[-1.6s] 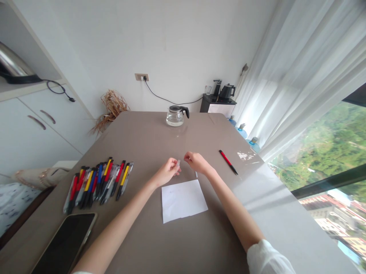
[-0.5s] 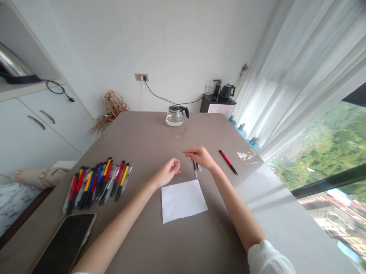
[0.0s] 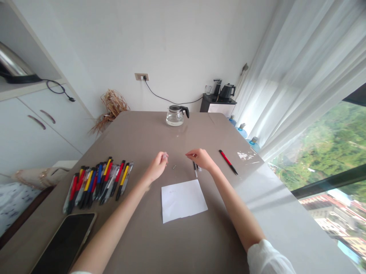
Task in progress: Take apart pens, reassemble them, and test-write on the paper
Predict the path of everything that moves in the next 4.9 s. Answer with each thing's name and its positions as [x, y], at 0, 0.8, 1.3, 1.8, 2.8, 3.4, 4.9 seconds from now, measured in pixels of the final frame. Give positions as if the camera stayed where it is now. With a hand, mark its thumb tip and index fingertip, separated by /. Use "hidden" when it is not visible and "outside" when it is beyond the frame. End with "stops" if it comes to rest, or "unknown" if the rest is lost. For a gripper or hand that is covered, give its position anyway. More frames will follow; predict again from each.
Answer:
clear pen front barrel: [165, 157] [170, 161] [173, 164] [175, 161] [173, 162] [175, 165] [178, 164]
pen ink refill: [195, 169] [195, 169] [195, 169] [195, 169] [191, 166] [187, 154] [181, 158]
left hand: [168, 158]/[169, 158] [174, 167]/[174, 166] [177, 163]/[177, 164] [177, 164]/[180, 164] [176, 162]/[178, 162] [174, 159]/[179, 161] [181, 165]/[184, 161]
right hand: [189, 156]/[186, 157] [182, 162]/[180, 162] [182, 157]/[179, 157] [183, 158]/[177, 156] [197, 174]/[194, 171] [198, 157]/[195, 157] [195, 152]/[188, 146]

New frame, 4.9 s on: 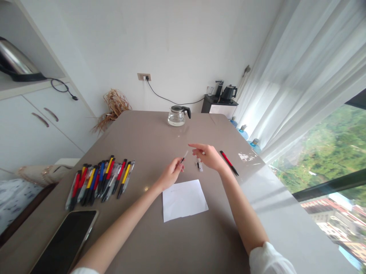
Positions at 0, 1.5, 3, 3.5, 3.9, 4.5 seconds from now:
clear pen upper barrel: [201, 166] [198, 162] [176, 168] [177, 168] stops
pen ink refill: [184, 157] [180, 161] [176, 158] stops
black pen click plunger: [198, 165] hidden [196, 161] [197, 157] [199, 159] [197, 162]
right hand: [197, 152]/[190, 146] [198, 157]/[199, 158] [201, 162]/[199, 162] [201, 159]/[200, 160] [202, 162]/[199, 162] [198, 165]/[198, 165]

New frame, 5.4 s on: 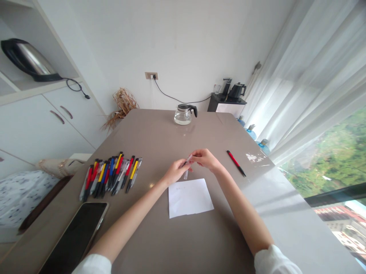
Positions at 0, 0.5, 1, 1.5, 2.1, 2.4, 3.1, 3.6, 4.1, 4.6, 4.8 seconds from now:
clear pen upper barrel: [186, 171] [187, 170] [188, 172] [186, 172] [186, 170] [186, 170] [186, 164] [188, 159] [195, 149] [196, 153] [197, 153]
clear pen front barrel: [184, 164] [184, 163] [184, 163] [184, 163] [183, 163] [183, 163] [177, 159] [178, 159] [178, 154] stops
left hand: [191, 164]/[194, 163] [191, 164]/[193, 161] [191, 164]/[192, 162] [191, 165]/[192, 163] [191, 164]/[192, 161] [191, 163]/[192, 160] [185, 159]/[186, 156] [186, 158]/[185, 152] [180, 156]/[181, 156] stops
right hand: [192, 159]/[189, 159] [191, 159]/[189, 160] [194, 157]/[189, 151] [193, 155]/[191, 156] [192, 157]/[188, 158] [192, 157]/[189, 162] [189, 166]/[189, 158] [189, 166]/[186, 158] [200, 156]/[198, 153] stops

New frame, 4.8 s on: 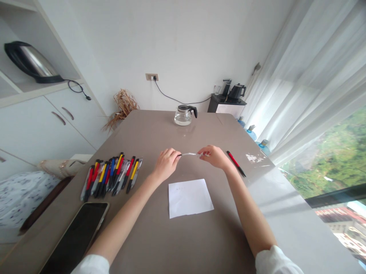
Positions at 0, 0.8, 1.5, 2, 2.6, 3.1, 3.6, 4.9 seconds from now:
right hand: [202, 157]/[199, 155] [198, 157]/[193, 155] [197, 159]/[194, 152] [199, 157]/[198, 156] [197, 158]/[196, 155] [198, 154]/[198, 157] [199, 152]/[201, 160] [198, 147]/[191, 152]

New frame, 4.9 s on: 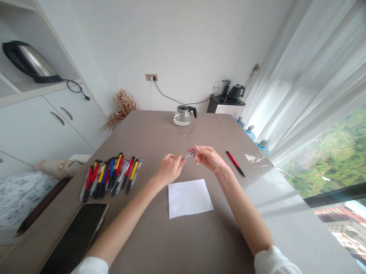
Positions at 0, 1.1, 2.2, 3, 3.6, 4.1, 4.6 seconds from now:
clear pen upper barrel: [191, 153] [211, 173] [203, 176] stops
clear pen front barrel: [185, 158] [198, 177] [193, 181] stops
left hand: [184, 160]/[182, 163] [204, 214]/[199, 195] [207, 225]/[203, 201] stops
right hand: [197, 147]/[191, 152] [190, 178]/[194, 178] [189, 182]/[193, 186] stops

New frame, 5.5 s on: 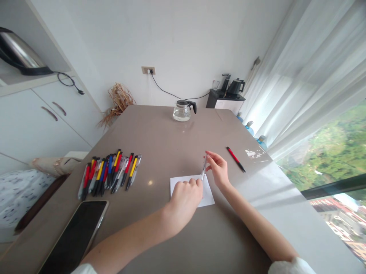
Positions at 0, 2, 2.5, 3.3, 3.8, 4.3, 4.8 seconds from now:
clear pen upper barrel: [204, 167] [231, 155] [232, 156] [232, 150] [232, 150] [232, 150] hidden
clear retractable pen: [136, 170] [136, 170] [143, 160] [154, 144] [195, 157] [196, 153] [196, 153]
right hand: [210, 158]/[206, 153] [240, 166]/[240, 163] [237, 166]/[241, 166] [224, 157]/[230, 166] [205, 147]/[204, 162] [211, 146]/[211, 158] [212, 148]/[213, 159]

